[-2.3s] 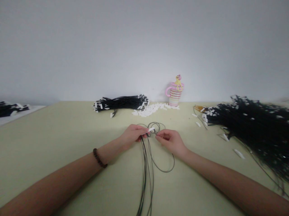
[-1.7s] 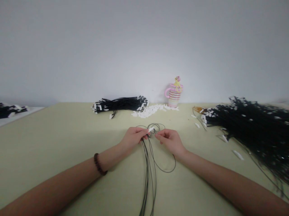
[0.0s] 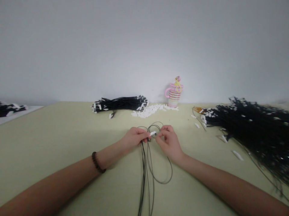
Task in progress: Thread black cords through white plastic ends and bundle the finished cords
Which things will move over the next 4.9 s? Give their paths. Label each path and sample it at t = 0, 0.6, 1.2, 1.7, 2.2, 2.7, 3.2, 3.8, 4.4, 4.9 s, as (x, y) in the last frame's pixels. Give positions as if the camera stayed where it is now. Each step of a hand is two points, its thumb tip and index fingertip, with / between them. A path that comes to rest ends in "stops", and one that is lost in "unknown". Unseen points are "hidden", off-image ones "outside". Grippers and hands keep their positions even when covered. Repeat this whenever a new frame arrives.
bunch of black cords with white plastic ends: (151, 136) (152, 138) (145, 125) (147, 137) (153, 147) (150, 138) (149, 137) (149, 136) (147, 131) (147, 131)
left hand: (151, 133)/(151, 139) (151, 135)/(152, 141) (144, 121)/(146, 125) (145, 133)/(146, 139) (154, 144)/(152, 150) (150, 135)/(150, 141) (150, 134)/(150, 139) (150, 133)/(150, 138) (147, 128)/(148, 133) (147, 128)/(148, 133)
right hand: (158, 137)/(158, 140) (159, 138)/(159, 143) (156, 138)/(155, 136) (161, 137)/(157, 136) (157, 135)/(152, 127) (149, 162)/(149, 163) (180, 108)/(176, 110) (196, 95)/(197, 96) (159, 140)/(163, 144) (160, 140)/(163, 143)

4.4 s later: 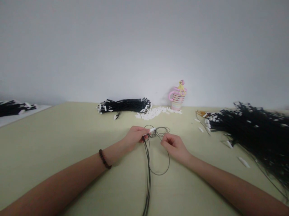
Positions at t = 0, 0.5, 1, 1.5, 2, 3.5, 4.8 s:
bunch of black cords with white plastic ends: (151, 133) (151, 133) (152, 134) (155, 141) (155, 140) (154, 137) (154, 136)
left hand: (152, 130)/(152, 135) (152, 130)/(152, 135) (152, 131)/(152, 137) (155, 138)/(155, 144) (155, 137)/(154, 143) (154, 134)/(154, 139) (154, 134)/(153, 140)
right hand: (163, 142)/(167, 146) (164, 142)/(167, 146) (163, 144)/(165, 148) (161, 147)/(159, 148) (161, 146)/(158, 146) (155, 149)/(154, 151) (152, 150)/(151, 151)

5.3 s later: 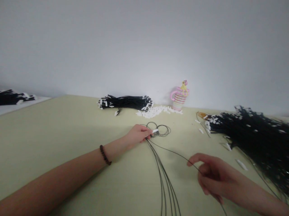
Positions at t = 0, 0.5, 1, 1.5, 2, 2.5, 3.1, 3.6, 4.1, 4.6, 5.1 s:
left hand: (155, 131)/(153, 136) (154, 131)/(153, 136) (152, 129)/(152, 134) (152, 129)/(151, 134) (150, 126)/(150, 131) (150, 126)/(151, 132) (150, 126)/(151, 132) (151, 127)/(151, 132) (151, 127)/(152, 132) (153, 129)/(153, 134) (152, 126)/(152, 131)

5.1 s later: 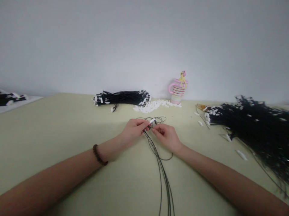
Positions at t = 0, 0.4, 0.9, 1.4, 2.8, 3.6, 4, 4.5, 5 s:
bunch of black cords with white plastic ends: (151, 125) (145, 116) (157, 144) (152, 132) (152, 132) (151, 128) stops
left hand: (150, 121)/(151, 126) (146, 113)/(146, 118) (157, 140)/(156, 147) (153, 130)/(151, 137) (153, 129)/(153, 134) (151, 124)/(151, 130) (150, 123)/(150, 129) (151, 123)/(150, 129) (151, 125)/(151, 131)
right hand: (153, 131)/(152, 132) (157, 138)/(154, 138) (163, 118)/(155, 120) (151, 140)/(153, 145) (192, 100)/(184, 98) (175, 108)/(174, 106) (156, 133)/(158, 135) stops

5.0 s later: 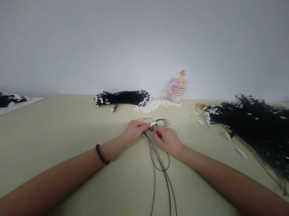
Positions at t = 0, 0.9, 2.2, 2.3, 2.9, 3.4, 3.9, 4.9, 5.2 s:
bunch of black cords with white plastic ends: (152, 127) (153, 130) (156, 146) (155, 141) (152, 130) stops
left hand: (151, 124)/(151, 130) (153, 128)/(154, 135) (157, 142)/(154, 148) (156, 137)/(152, 144) (152, 127)/(149, 134) (151, 127)/(151, 132) stops
right hand: (155, 133)/(156, 136) (154, 134)/(156, 136) (159, 121)/(153, 119) (158, 123)/(155, 117) (149, 144)/(153, 146) (147, 143)/(152, 148) (162, 150)/(166, 158) (215, 116)/(207, 115) (204, 91)/(204, 84)

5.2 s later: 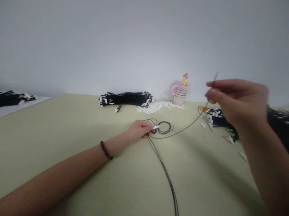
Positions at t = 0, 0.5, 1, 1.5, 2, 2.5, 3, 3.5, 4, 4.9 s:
bunch of black cords with white plastic ends: (154, 130) (154, 127) (154, 127) (154, 127) (154, 128) (155, 129) (147, 111) (158, 144) (157, 135) (156, 135)
left hand: (154, 127)/(154, 132) (154, 124)/(153, 130) (154, 124)/(153, 130) (154, 124)/(154, 130) (154, 125)/(153, 131) (154, 127)/(155, 132) (147, 108)/(148, 112) (159, 141)/(157, 146) (157, 132)/(155, 139) (157, 132)/(153, 139)
right hand: (207, 94)/(207, 87) (156, 134)/(157, 138) (155, 133)/(156, 138) (155, 132)/(154, 138) (157, 133)/(156, 138) (157, 134)/(156, 139) (154, 137)/(150, 137) (164, 124)/(159, 119) (153, 145)/(154, 149) (168, 142)/(161, 142)

